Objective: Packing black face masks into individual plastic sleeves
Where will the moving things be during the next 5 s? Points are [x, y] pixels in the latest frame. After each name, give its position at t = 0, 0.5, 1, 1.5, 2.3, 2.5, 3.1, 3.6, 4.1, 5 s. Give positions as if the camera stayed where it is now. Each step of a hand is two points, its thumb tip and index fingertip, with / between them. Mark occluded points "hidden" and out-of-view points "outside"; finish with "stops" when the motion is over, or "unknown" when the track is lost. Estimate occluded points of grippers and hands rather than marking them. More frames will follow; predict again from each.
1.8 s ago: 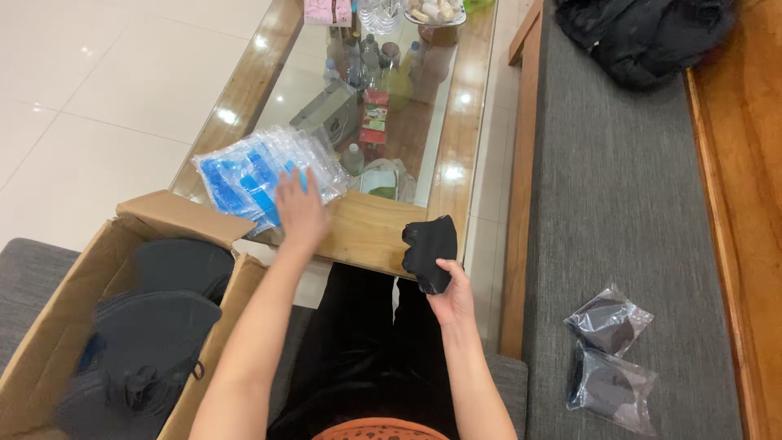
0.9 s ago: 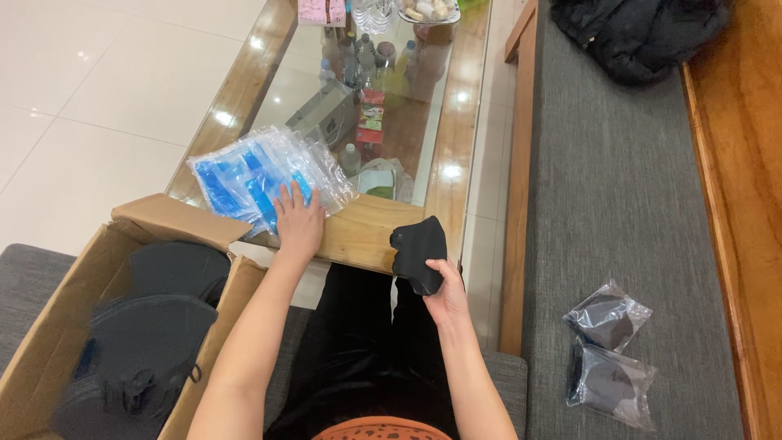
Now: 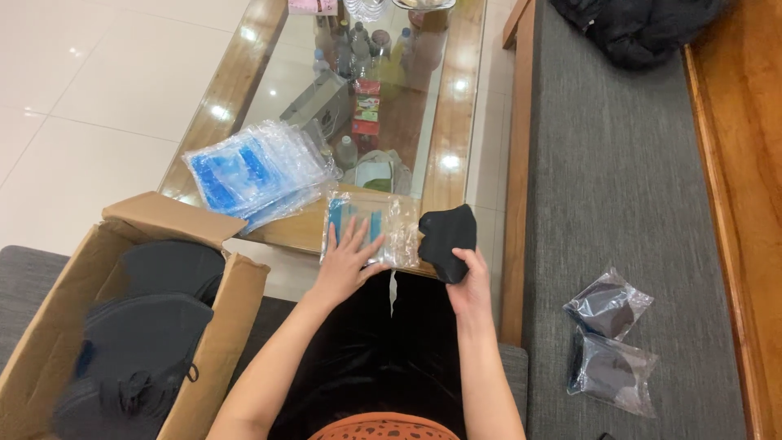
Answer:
small stack of folded black masks: [447, 240] [420, 236] [418, 246] [430, 243] [412, 242] [416, 245] [428, 242] [425, 246] [414, 254] [405, 259]
clear plastic sleeve with blue print: [370, 229] [366, 228] [368, 221] [361, 219] [360, 206] [364, 204] [382, 205] [395, 213] [381, 227] [401, 256]
left hand: [388, 265]/[385, 238] [386, 242]/[383, 239] [386, 239]/[386, 234] [391, 235]/[391, 226] [381, 228]/[384, 225] [387, 230]/[390, 224] [422, 260]/[424, 236] [387, 251]/[339, 216] [399, 259]/[387, 222] [370, 253]/[362, 213]
right hand: [450, 245]/[460, 230] [424, 246]/[440, 230] [423, 249]/[432, 235] [434, 248]/[443, 234] [413, 245]/[421, 231] [414, 249]/[425, 227] [425, 247]/[437, 224] [433, 239]/[443, 230] [423, 251]/[427, 233] [423, 257]/[429, 234]

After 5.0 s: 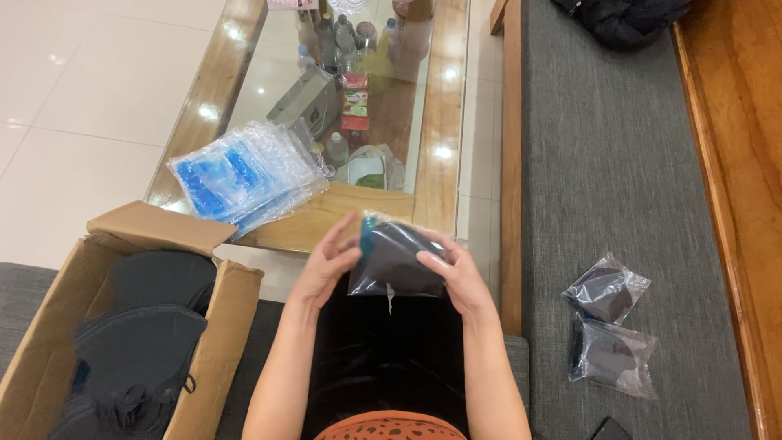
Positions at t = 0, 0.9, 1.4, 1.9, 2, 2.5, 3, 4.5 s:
small stack of folded black masks: [398, 258] [390, 245] [413, 237] [416, 245] [418, 244] [491, 232] [573, 320] [595, 325]
clear plastic sleeve with blue print: [393, 255] [387, 244] [410, 234] [415, 242] [416, 241] [494, 230] [575, 320] [594, 328]
left hand: [362, 254]/[352, 213] [383, 256]/[365, 215] [403, 252]/[399, 209] [404, 253]/[402, 224] [405, 250]/[405, 222] [368, 262]/[366, 244] [365, 268]/[361, 251] [19, 361]/[5, 332]
right hand: [417, 256]/[421, 231] [401, 261]/[426, 222] [412, 258]/[440, 210] [416, 259]/[435, 222] [416, 257]/[435, 223] [483, 245]/[497, 241] [567, 323]/[580, 332] [406, 303]/[400, 300]

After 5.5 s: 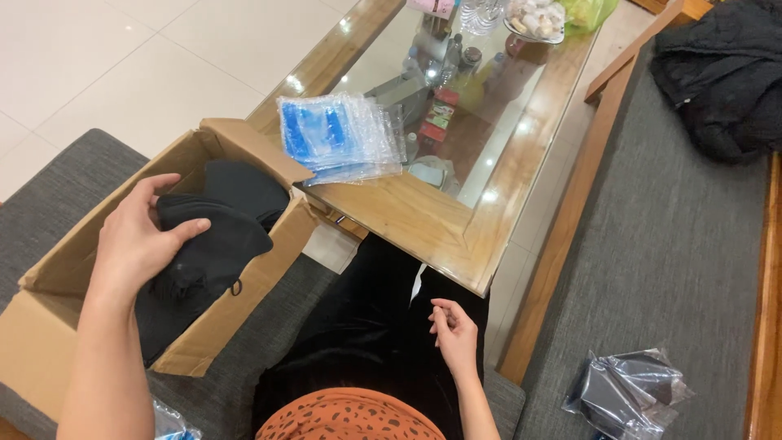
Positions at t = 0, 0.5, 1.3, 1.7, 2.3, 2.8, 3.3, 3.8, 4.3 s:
thick stack of black masks with ear loops: [210, 251] [367, 244] [437, 242] [437, 242] [415, 246] [407, 245] stops
left hand: [204, 224]/[178, 181] [376, 254]/[383, 208] [452, 256]/[470, 217] [445, 256]/[462, 215] [428, 261]/[419, 247] [424, 258]/[406, 244] stops
right hand: [436, 308]/[430, 304] [415, 289]/[446, 251] [453, 260]/[465, 245] [453, 257]/[460, 249] [432, 258]/[444, 248] [430, 265]/[451, 246] [431, 264]/[446, 247] [430, 265]/[431, 260] [445, 260]/[445, 257]

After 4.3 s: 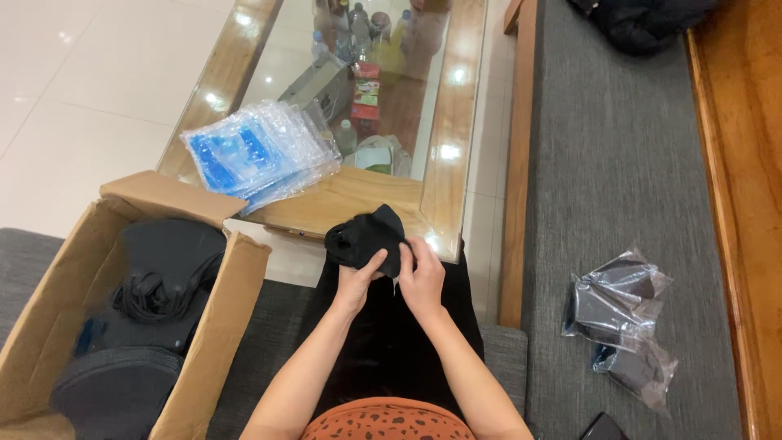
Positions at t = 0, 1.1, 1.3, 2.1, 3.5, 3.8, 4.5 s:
single black face mask: [390, 221] [433, 215] [433, 215] [438, 214] hidden hidden hidden
right hand: [404, 244]/[404, 242] [436, 240]/[448, 226] [436, 241]/[448, 226] [391, 225]/[392, 211] [448, 235]/[446, 234] [452, 235]/[455, 232] [438, 238]/[443, 228]

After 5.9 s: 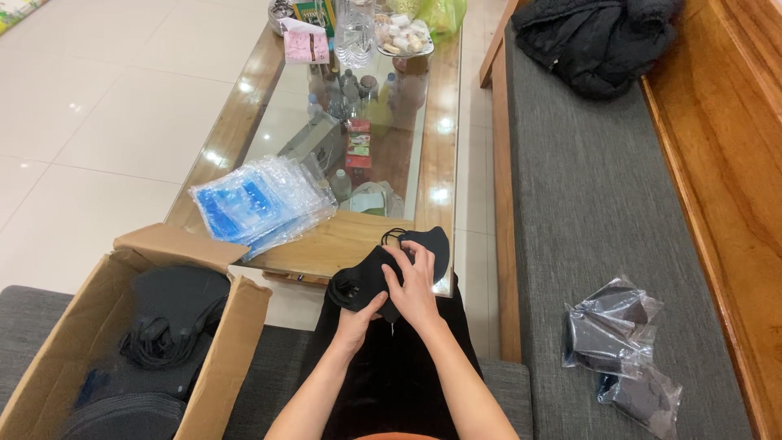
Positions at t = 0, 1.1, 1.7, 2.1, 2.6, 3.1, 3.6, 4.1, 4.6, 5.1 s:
single black face mask: hidden [381, 257] [424, 243] stops
left hand: [390, 294]/[375, 280] [383, 289]/[371, 274] [371, 287]/[356, 273] [377, 289]/[354, 271] [381, 291]/[355, 272] [378, 286]/[357, 269] [374, 286]/[361, 268] [378, 289]/[368, 271] [385, 296]/[375, 278] [385, 296]/[378, 281]
right hand: [386, 266]/[385, 249] [390, 283]/[389, 277] [438, 267]/[439, 264] [439, 270]/[451, 260] [436, 270]/[445, 258] [437, 271]/[444, 258] [438, 269]/[446, 253] [419, 265]/[418, 254] [387, 264]/[384, 246] [390, 261]/[386, 252]

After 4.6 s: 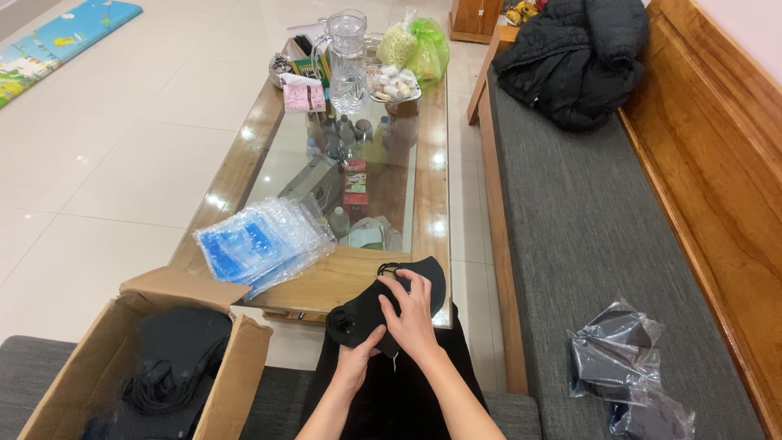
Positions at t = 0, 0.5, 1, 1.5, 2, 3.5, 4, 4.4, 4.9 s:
single black face mask: hidden hidden hidden [381, 293] hidden [417, 281] stops
left hand: [383, 329]/[373, 312] [384, 329]/[376, 315] [383, 327]/[376, 315] [377, 318]/[363, 307] [378, 322]/[362, 311] [373, 325]/[358, 307] [376, 326]/[358, 307] [378, 327]/[363, 309] [390, 333]/[374, 315]
right hand: [383, 297]/[379, 279] [386, 293]/[381, 284] [385, 302]/[386, 296] [385, 321]/[388, 311] [387, 321]/[387, 299] [432, 300]/[444, 287] [429, 301]/[439, 286] [387, 316]/[396, 291] [386, 302]/[388, 282]

